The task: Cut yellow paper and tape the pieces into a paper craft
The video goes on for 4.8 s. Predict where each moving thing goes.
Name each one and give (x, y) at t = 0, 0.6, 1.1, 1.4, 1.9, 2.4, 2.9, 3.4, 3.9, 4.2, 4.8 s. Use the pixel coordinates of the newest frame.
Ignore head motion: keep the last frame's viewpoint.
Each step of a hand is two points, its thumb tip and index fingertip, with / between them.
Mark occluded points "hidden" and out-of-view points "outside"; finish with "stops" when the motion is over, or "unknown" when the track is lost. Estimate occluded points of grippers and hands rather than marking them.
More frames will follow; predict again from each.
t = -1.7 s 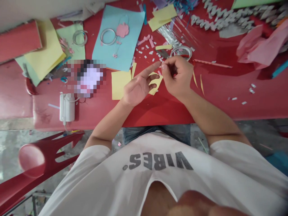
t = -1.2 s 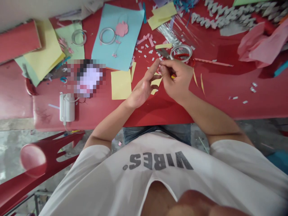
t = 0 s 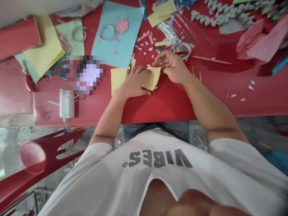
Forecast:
yellow paper piece: (152, 78) (150, 64) (155, 75) (154, 77) (154, 77) (154, 80) (152, 80) (151, 82) (151, 83) (152, 82) (149, 78)
left hand: (150, 95)/(152, 73) (145, 68)/(142, 70) (150, 67)/(145, 76) (147, 70)/(145, 68) (147, 71)/(146, 69) (149, 74)/(146, 65) (149, 75)/(148, 66) (151, 77)/(148, 67) (152, 75)/(150, 69) (153, 79)/(150, 68) (152, 79)/(149, 66)
right hand: (154, 67)/(157, 63) (171, 53)/(168, 45) (156, 69)/(164, 51) (155, 75)/(161, 55) (154, 75)/(155, 66) (154, 76)/(155, 64) (153, 77)/(153, 70) (153, 75)/(155, 68) (152, 76)/(155, 73) (153, 77)/(156, 74) (151, 79)/(154, 74)

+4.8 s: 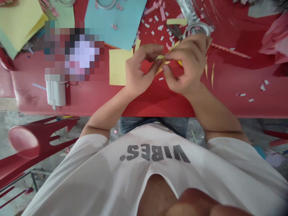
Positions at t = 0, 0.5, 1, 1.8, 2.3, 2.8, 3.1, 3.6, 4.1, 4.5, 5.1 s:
yellow paper piece: (162, 64) (161, 64) (160, 66) (158, 67) (159, 72) (159, 72) (161, 72) (163, 73) (157, 71) (158, 68) (165, 78)
thin white tape roll: (197, 32) (197, 32) (197, 32) (197, 32) (197, 32) (197, 32) (197, 32) (197, 32) (195, 32) (195, 34) (173, 46)
left hand: (162, 66)/(160, 48) (161, 66)/(161, 48) (161, 65)/(164, 50) (161, 65)/(163, 52) (162, 66)/(159, 57) (162, 66)/(158, 54) (164, 66)/(162, 53) (162, 66)/(157, 52) (155, 57)/(150, 49) (156, 53)/(151, 48) (160, 59)/(159, 41)
right hand: (160, 66)/(164, 60) (159, 65)/(163, 63) (164, 63)/(165, 64) (163, 67)/(162, 66) (160, 68)/(160, 66) (163, 66)/(165, 56) (169, 66)/(168, 50) (175, 50)/(170, 48) (192, 48)/(191, 40) (183, 44)/(186, 45) (163, 58)/(165, 62)

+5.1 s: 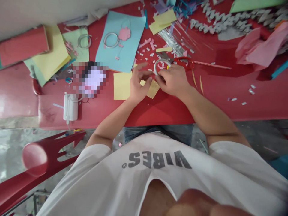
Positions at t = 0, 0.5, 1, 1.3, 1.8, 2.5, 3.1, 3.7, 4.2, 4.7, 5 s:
thin white tape roll: (162, 68) (165, 67) (182, 48) (188, 52) (190, 58) stops
left hand: (153, 78)/(151, 66) (154, 78)/(155, 76) (128, 42)/(136, 55) (145, 56)/(149, 59) (162, 77)/(165, 64) (165, 81)/(169, 63) (169, 79)/(171, 58) (166, 81)/(172, 61) (167, 82)/(171, 62) (159, 71)/(161, 58) (151, 67)/(155, 57)
right hand: (156, 76)/(159, 78) (155, 77)/(159, 80) (165, 61)/(169, 68) (175, 56)/(179, 58) (170, 66)/(171, 62) (169, 65)/(166, 60) (175, 62)/(170, 53) (177, 66)/(180, 58) (176, 66)/(180, 56) (166, 63)/(165, 59) (166, 60)/(162, 61)

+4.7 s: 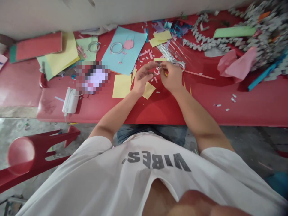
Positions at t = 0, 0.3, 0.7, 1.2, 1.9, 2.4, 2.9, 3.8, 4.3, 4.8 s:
left hand: (153, 74)/(155, 64) (147, 70)/(150, 63) (148, 72)/(155, 67) (153, 79)/(157, 70) (153, 77)/(156, 60) (154, 77)/(157, 61) unknown
right hand: (160, 69)/(159, 66) (160, 67)/(157, 68) (160, 67)/(157, 65) (158, 69)/(160, 71) (162, 69)/(159, 64) (158, 69)/(157, 61) (159, 72)/(157, 56) (161, 68)/(160, 69) (162, 67)/(162, 69) (159, 69)/(160, 70)

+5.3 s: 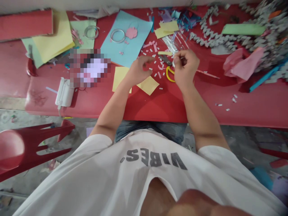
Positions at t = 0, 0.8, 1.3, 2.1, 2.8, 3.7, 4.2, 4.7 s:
yellow paper piece: (148, 85) (151, 79) (154, 73) (158, 73) (158, 76) (159, 74) (157, 78) (156, 78)
left hand: (152, 74)/(155, 62) (152, 73)/(152, 61) (153, 65)/(152, 66) (157, 65)/(157, 65) (159, 67)/(156, 67) (158, 69)/(157, 68) (159, 70)/(157, 71) (159, 69)/(155, 70)
right hand: (178, 56)/(172, 58) (154, 70)/(158, 58) (159, 66)/(162, 57) (168, 67)/(165, 60) (164, 68)/(164, 61) (159, 69)/(164, 60) stops

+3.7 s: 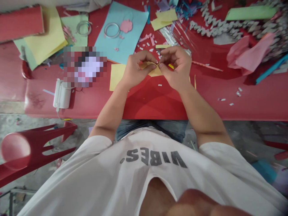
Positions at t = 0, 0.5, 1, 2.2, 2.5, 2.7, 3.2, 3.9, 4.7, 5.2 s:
yellow paper piece: (156, 70) (155, 74) (153, 74) (149, 76) (151, 74) (150, 77) (149, 79) (152, 80) stops
thin white tape roll: (186, 53) hidden hidden (178, 53) (170, 48) (168, 50) (166, 53) (171, 50) (166, 54) (186, 53)
left hand: (155, 64)/(154, 64) (157, 65)/(155, 67) (157, 64)/(153, 65) (147, 66)/(151, 56) (149, 64)/(148, 62) (148, 66)/(145, 64) (144, 68)/(146, 63) (159, 67)/(161, 56) (160, 63)/(156, 66) (143, 48)/(147, 54)
right hand: (156, 64)/(162, 54) (156, 65)/(165, 55) (155, 65)/(164, 56) (167, 58)/(175, 61) (159, 63)/(166, 63) (158, 64)/(164, 65) (158, 65)/(163, 66) (158, 65)/(163, 66) (156, 67)/(161, 69) (166, 56)/(175, 61)

